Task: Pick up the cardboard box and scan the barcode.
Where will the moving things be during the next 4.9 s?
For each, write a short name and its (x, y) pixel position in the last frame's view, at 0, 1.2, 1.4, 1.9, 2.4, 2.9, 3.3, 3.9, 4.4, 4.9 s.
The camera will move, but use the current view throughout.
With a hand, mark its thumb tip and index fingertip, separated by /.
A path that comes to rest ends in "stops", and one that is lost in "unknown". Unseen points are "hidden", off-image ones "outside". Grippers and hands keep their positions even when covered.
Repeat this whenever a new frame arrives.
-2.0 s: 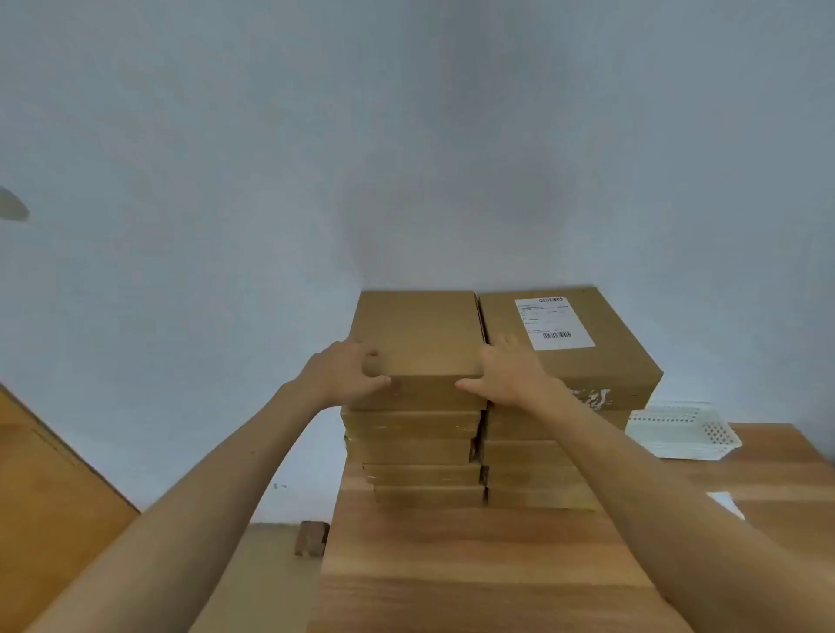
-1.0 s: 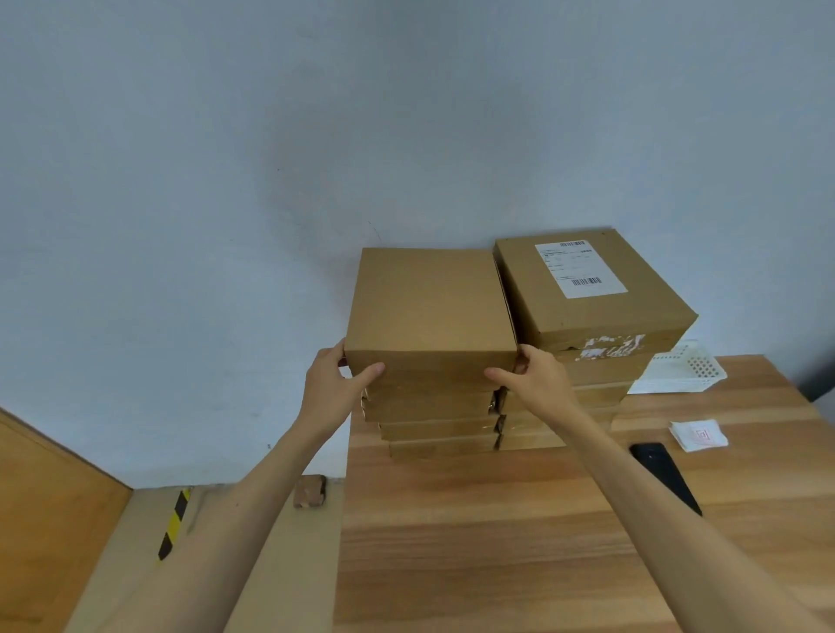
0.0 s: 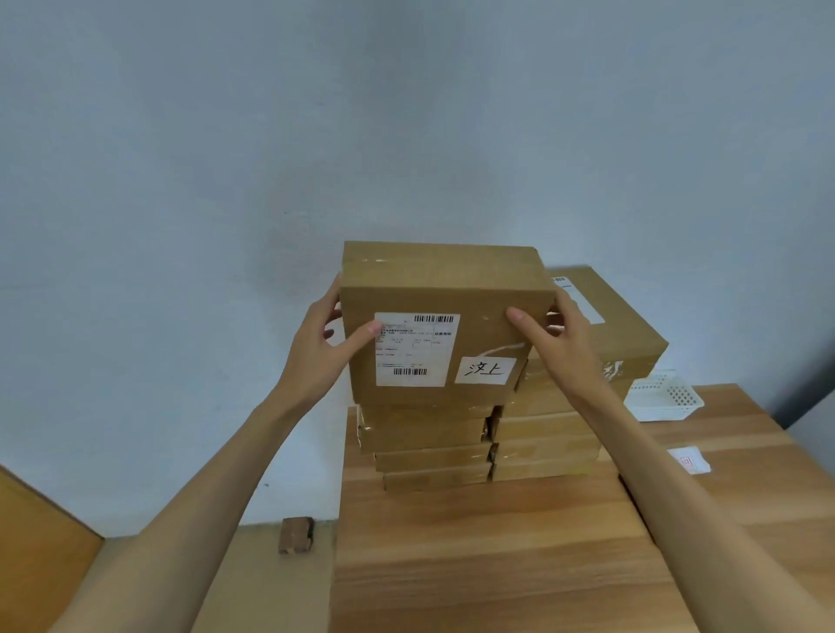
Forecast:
cardboard box with shipping label and handwritten note: (441, 324) (583, 509) (626, 507) (604, 516) (592, 517) (594, 518) (600, 523) (604, 527) stops
black handheld barcode scanner: (657, 503) (657, 503) (657, 503) (656, 499) (648, 501) (655, 504) (701, 487) (698, 475) (662, 510) (663, 509)
left hand: (380, 320)/(348, 278) (506, 497)/(486, 470) (550, 501)/(531, 485) (547, 514)/(524, 494) (540, 516)/(523, 504) (540, 519)/(528, 508) (545, 519)/(525, 510) (549, 522)/(527, 514) (550, 524)/(531, 513) (550, 530)/(534, 517)
right hand: (510, 309)/(520, 290) (620, 503)/(614, 484) (654, 504)/(648, 488) (651, 509)/(680, 513) (636, 510)/(674, 500) (644, 499)/(660, 518) (713, 472)/(684, 488) (704, 452)/(674, 471) (669, 515)/(680, 527) (665, 512)/(676, 511)

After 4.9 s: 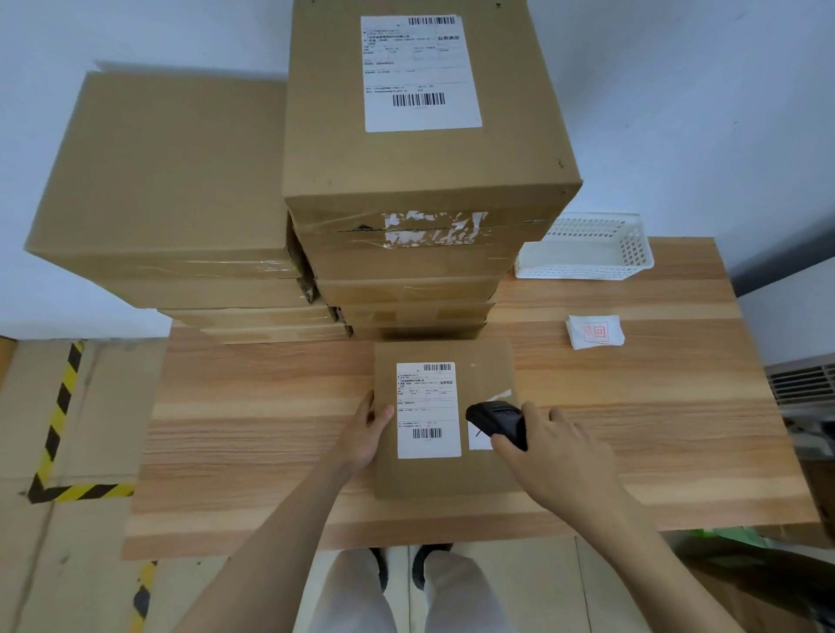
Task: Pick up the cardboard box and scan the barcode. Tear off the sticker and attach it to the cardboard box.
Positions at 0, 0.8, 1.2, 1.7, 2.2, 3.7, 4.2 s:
cardboard box with shipping label and handwritten note: (444, 418) (450, 418) (453, 417) (455, 419) (475, 420) (518, 422) (518, 422)
black handheld barcode scanner: (500, 423) (561, 390) (554, 400) (551, 414) (566, 428) stops
white sticker with red stamp: (595, 332) (595, 332) (595, 332) (595, 332) (596, 332) (588, 349) (589, 359)
left hand: (391, 407)/(384, 388) (393, 405)/(380, 385) (393, 405)/(384, 386) (392, 408)/(388, 389) (415, 408)/(407, 393) (593, 348)/(588, 368) (596, 361)/(578, 346)
right hand: (497, 431)/(519, 423) (551, 397)/(582, 398) (535, 416)/(575, 406) (538, 418)/(571, 408) (627, 347)/(632, 363) (648, 353)/(650, 361) (659, 367)/(647, 375)

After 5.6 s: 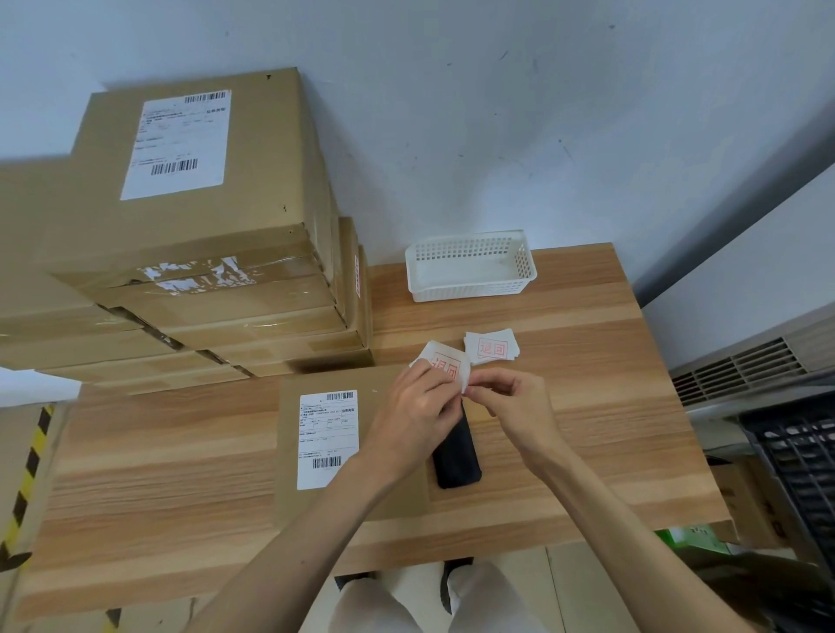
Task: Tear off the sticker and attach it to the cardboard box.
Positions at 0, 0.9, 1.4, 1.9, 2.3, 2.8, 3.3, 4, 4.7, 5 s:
white sticker with red stamp: (444, 363) (453, 367) (459, 373) (461, 376) (467, 382) (469, 381) (465, 386) (464, 388) stops
right hand: (468, 391)/(462, 382) (467, 387)/(459, 388) (467, 389)/(460, 394) (465, 392)/(463, 393) (465, 399)/(462, 402) (465, 398)/(461, 401) (466, 400)/(463, 402) (460, 406)/(457, 409) (461, 396)/(457, 406) (465, 398)/(459, 407)

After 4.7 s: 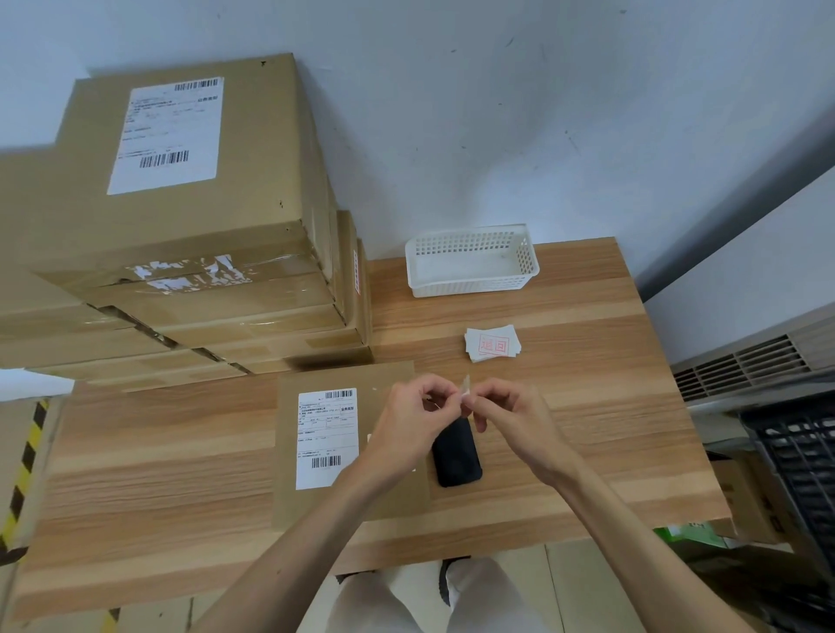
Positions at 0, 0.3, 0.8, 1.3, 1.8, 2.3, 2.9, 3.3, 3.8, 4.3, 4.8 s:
white sticker with red stamp: (466, 390) (464, 395) (464, 392) (458, 383) (463, 396) (464, 399) (464, 391) (460, 415) (458, 401) (455, 395) (455, 404)
left hand: (461, 396)/(463, 407) (451, 396)/(455, 406) (459, 390)/(464, 399) (452, 378)/(458, 393) (455, 386)/(457, 395) (456, 387)/(458, 397) (452, 387)/(456, 396) (468, 390)/(464, 404) (459, 383)/(457, 400) (452, 376)/(454, 390) (456, 382)/(452, 400)

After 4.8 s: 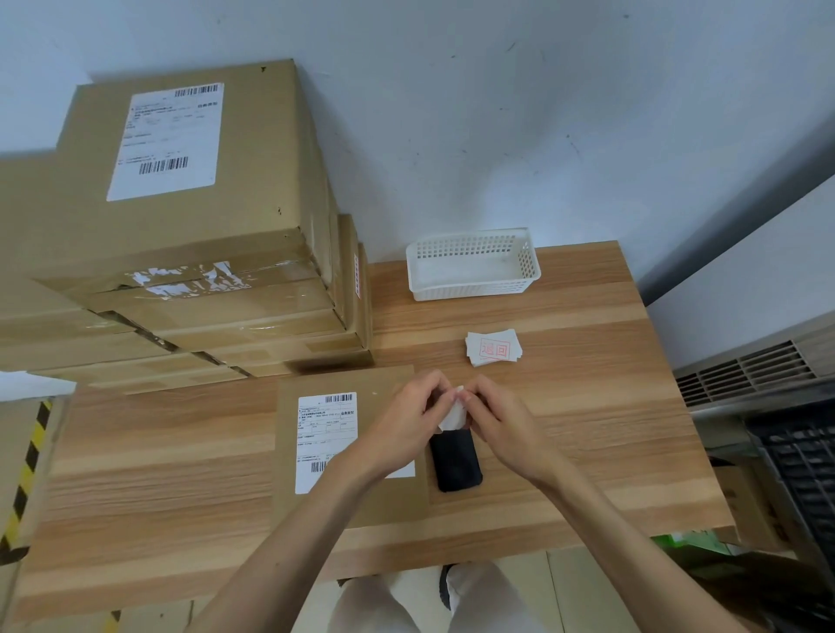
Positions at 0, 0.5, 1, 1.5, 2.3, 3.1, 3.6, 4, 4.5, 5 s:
white sticker with red stamp: (454, 411) (458, 397) (458, 393) (457, 391) (461, 395) (459, 405) (456, 394) (445, 386) (398, 369) (387, 372)
white sticker backing paper: hidden hidden hidden hidden hidden hidden (474, 394) (479, 386) (520, 334) (494, 263)
left hand: (455, 389)/(451, 407) (455, 380)/(451, 400) (448, 375)/(452, 392) (445, 372)/(451, 386) (447, 376)/(452, 391) (460, 385)/(456, 404) (454, 375)/(453, 394) (435, 369)/(434, 389) (378, 356)/(375, 379) (374, 361)/(380, 373)
right hand: (461, 391)/(463, 414) (470, 385)/(465, 408) (469, 385)/(466, 407) (471, 385)/(471, 409) (477, 390)/(477, 417) (476, 387)/(462, 411) (483, 378)/(462, 394) (492, 372)/(479, 399) (530, 325)/(519, 340) (506, 254)/(503, 272)

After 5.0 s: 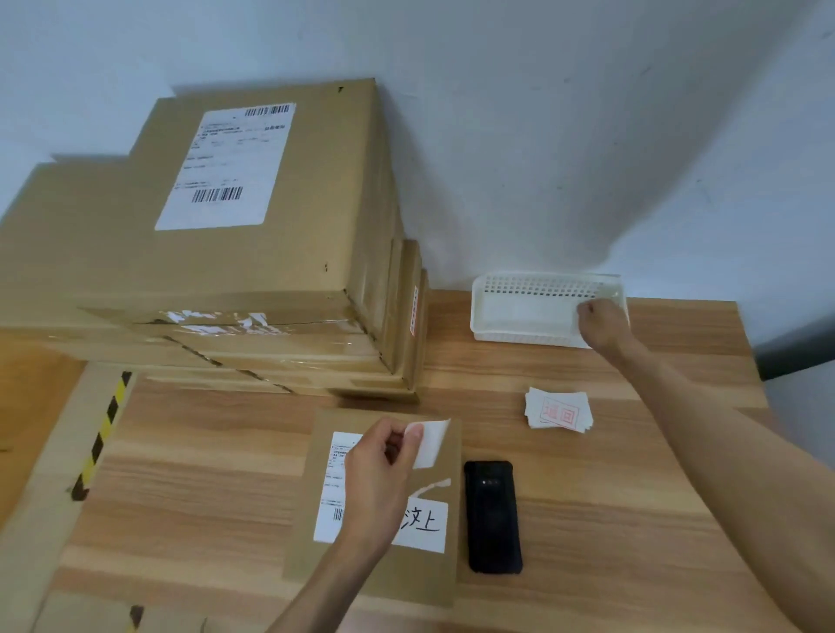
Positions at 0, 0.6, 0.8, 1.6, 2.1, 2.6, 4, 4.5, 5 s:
white sticker with red stamp: (428, 442) (420, 444) (424, 441) (351, 499) (339, 548) (349, 569) stops
left hand: (415, 426)/(419, 442) (410, 432)/(415, 449) (424, 455)/(422, 462) (332, 487)/(322, 461) (311, 532)/(317, 537) (324, 552)/(318, 563) (282, 616)/(329, 569) (299, 604)/(324, 561) (303, 549)/(306, 504)
right hand: (590, 309)/(583, 330) (515, 348)/(521, 357) (425, 450)/(441, 482) (391, 490)/(377, 501) (374, 535)/(369, 542) (380, 554)/(383, 569) outside/(380, 580) (370, 619)/(382, 564) (401, 564)/(418, 538)

